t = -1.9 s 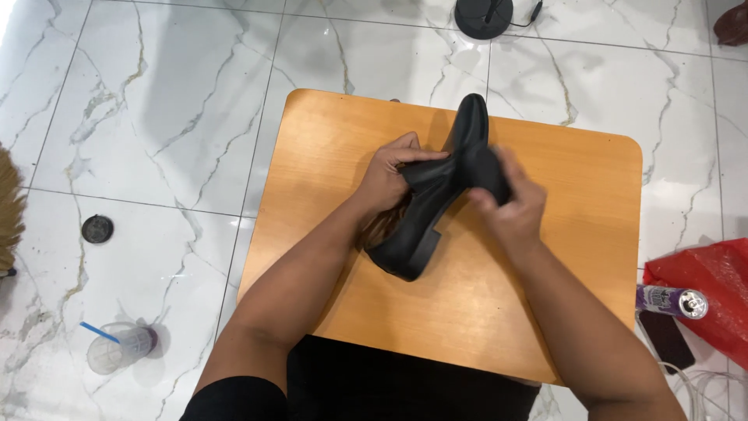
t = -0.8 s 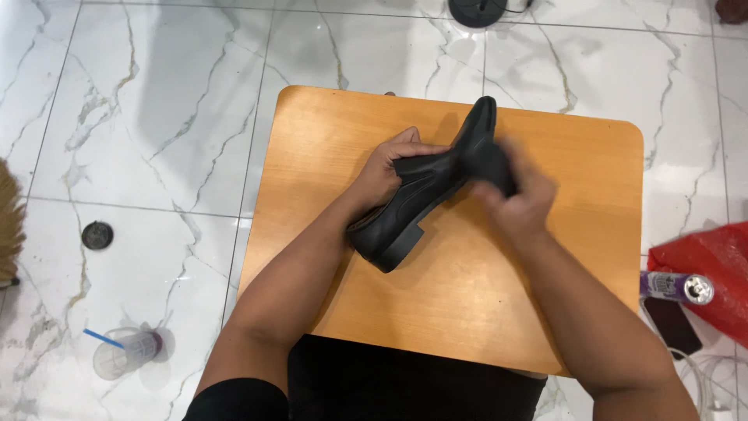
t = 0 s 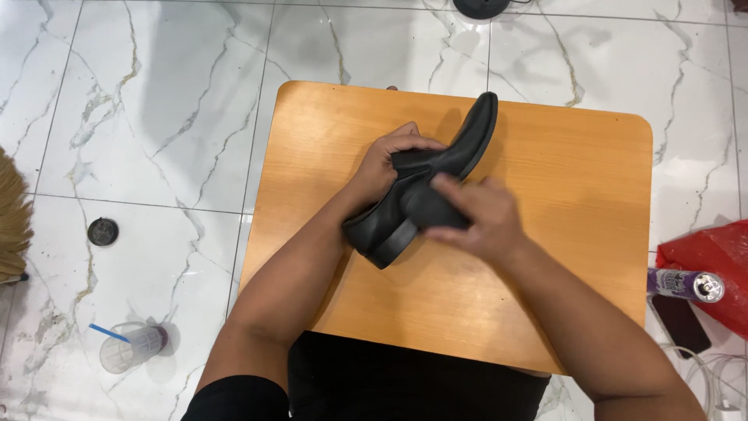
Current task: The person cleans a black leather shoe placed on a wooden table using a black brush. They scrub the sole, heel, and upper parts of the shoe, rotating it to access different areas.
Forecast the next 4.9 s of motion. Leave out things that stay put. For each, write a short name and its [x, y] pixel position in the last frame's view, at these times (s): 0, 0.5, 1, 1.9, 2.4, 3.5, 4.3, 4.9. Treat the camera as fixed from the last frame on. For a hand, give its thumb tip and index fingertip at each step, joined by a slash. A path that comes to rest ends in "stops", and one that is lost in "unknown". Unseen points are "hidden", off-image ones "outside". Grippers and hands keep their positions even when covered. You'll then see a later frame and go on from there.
black shoe brush: [434, 208] [468, 172] [494, 152] [462, 185] [435, 221] [440, 206] [438, 208] [453, 196]
right hand: [423, 233]/[437, 177] [452, 202]/[476, 145] [472, 175]/[508, 124] [446, 211]/[464, 155] [427, 238]/[431, 192] [429, 234]/[444, 179] [435, 220]/[447, 170] [441, 221]/[454, 166]

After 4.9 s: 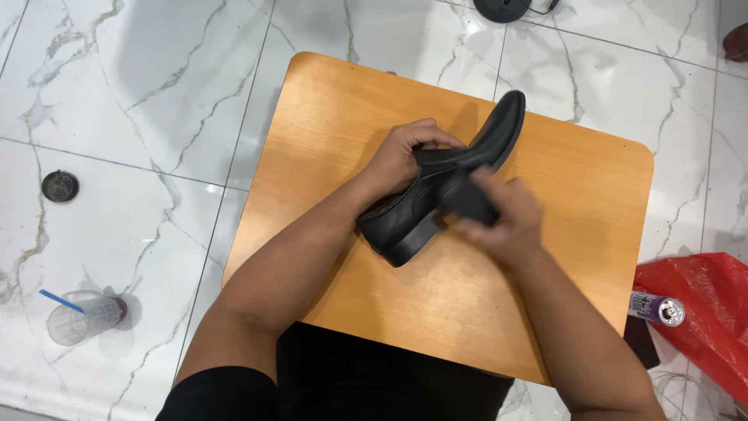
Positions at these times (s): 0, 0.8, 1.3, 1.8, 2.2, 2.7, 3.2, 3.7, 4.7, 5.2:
black shoe brush: [469, 200] [463, 207] [508, 182] [451, 225] [447, 228] [484, 193] [448, 222] [461, 206] [468, 210] [482, 201]
left hand: [454, 160]/[460, 146] [455, 164]/[462, 152] [453, 162]/[451, 159] [454, 143]/[442, 158] [453, 144]/[446, 158] [455, 150]/[443, 159] [449, 144]/[443, 149] [459, 141]/[460, 139] [449, 169]/[461, 150] [443, 167]/[463, 146]
right hand: [452, 223]/[476, 170] [448, 234]/[472, 180] [482, 199]/[522, 150] [439, 250]/[451, 197] [434, 253]/[443, 199] [463, 219]/[488, 162] [434, 243]/[450, 188] [446, 228]/[467, 176] [451, 231]/[475, 178] [460, 223]/[490, 168]

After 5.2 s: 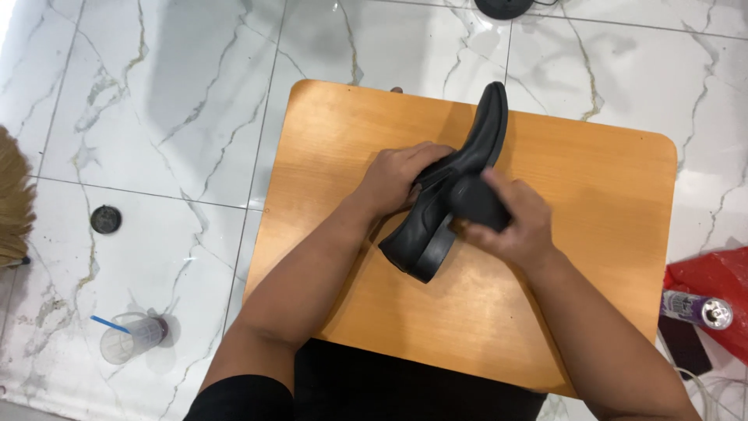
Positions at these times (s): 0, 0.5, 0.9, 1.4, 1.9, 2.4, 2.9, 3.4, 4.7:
black leather shoe: [444, 184] [450, 187] [446, 176] [412, 148] [392, 166] [382, 174] [422, 159] [429, 168] [424, 166]
black shoe brush: [479, 202] [497, 188] [518, 164] [511, 163] [518, 158] [516, 158] [531, 156] [538, 153] [534, 141]
left hand: [436, 172]/[452, 150] [426, 178]/[455, 151] [430, 158]/[450, 141] [425, 150]/[437, 141] [412, 153]/[428, 144] [419, 223]/[409, 138] [461, 192]/[431, 147] [474, 191]/[438, 149] [467, 195]/[435, 149]
right hand: [460, 226]/[484, 169] [476, 213]/[503, 162] [496, 179]/[530, 134] [524, 165]/[514, 147] [538, 156]/[525, 129] [531, 153]/[523, 130] [528, 160]/[539, 129] [538, 159]/[550, 127] [535, 145]/[541, 117]

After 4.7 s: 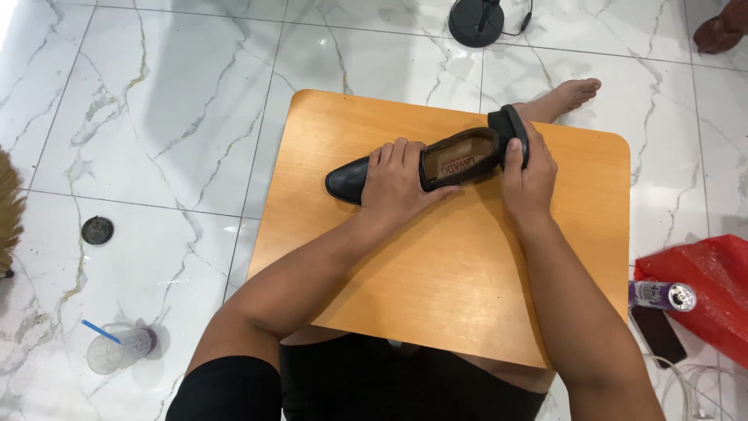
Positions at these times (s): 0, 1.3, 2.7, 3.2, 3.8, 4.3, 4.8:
black leather shoe: [414, 170] [416, 165] [431, 186] [431, 193] stops
black shoe brush: [510, 137] [510, 135] [563, 133] [572, 138] [604, 141] [587, 150] [579, 149]
left hand: [453, 190]/[423, 148] [446, 158]/[414, 141] [490, 215]/[467, 163] unknown
right hand: [511, 139]/[514, 116] [502, 151]/[525, 125] [571, 132]/[583, 123] [583, 141]/[593, 127] [615, 158]/[631, 137] [599, 160]/[617, 135] [597, 153]/[601, 134]

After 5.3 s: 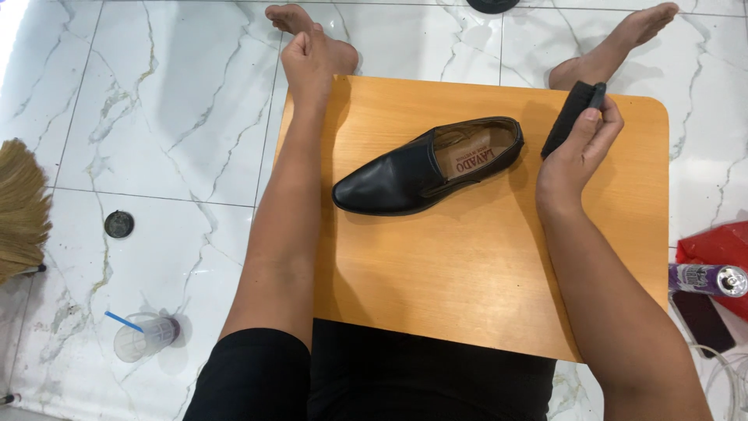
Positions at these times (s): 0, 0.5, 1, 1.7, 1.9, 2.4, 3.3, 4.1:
black shoe brush: [574, 118] [544, 115] [516, 114] stops
left hand: [317, 28]/[321, 60] [386, 66]/[377, 88] [443, 155]/[448, 148] [430, 140]/[449, 131] [433, 140]/[448, 129] stops
right hand: [595, 115]/[598, 95] [556, 111]/[560, 90] [519, 109]/[522, 90] [535, 110]/[530, 84] [531, 110]/[527, 86] [533, 106]/[527, 86] [533, 102]/[522, 93] [531, 102]/[519, 95]

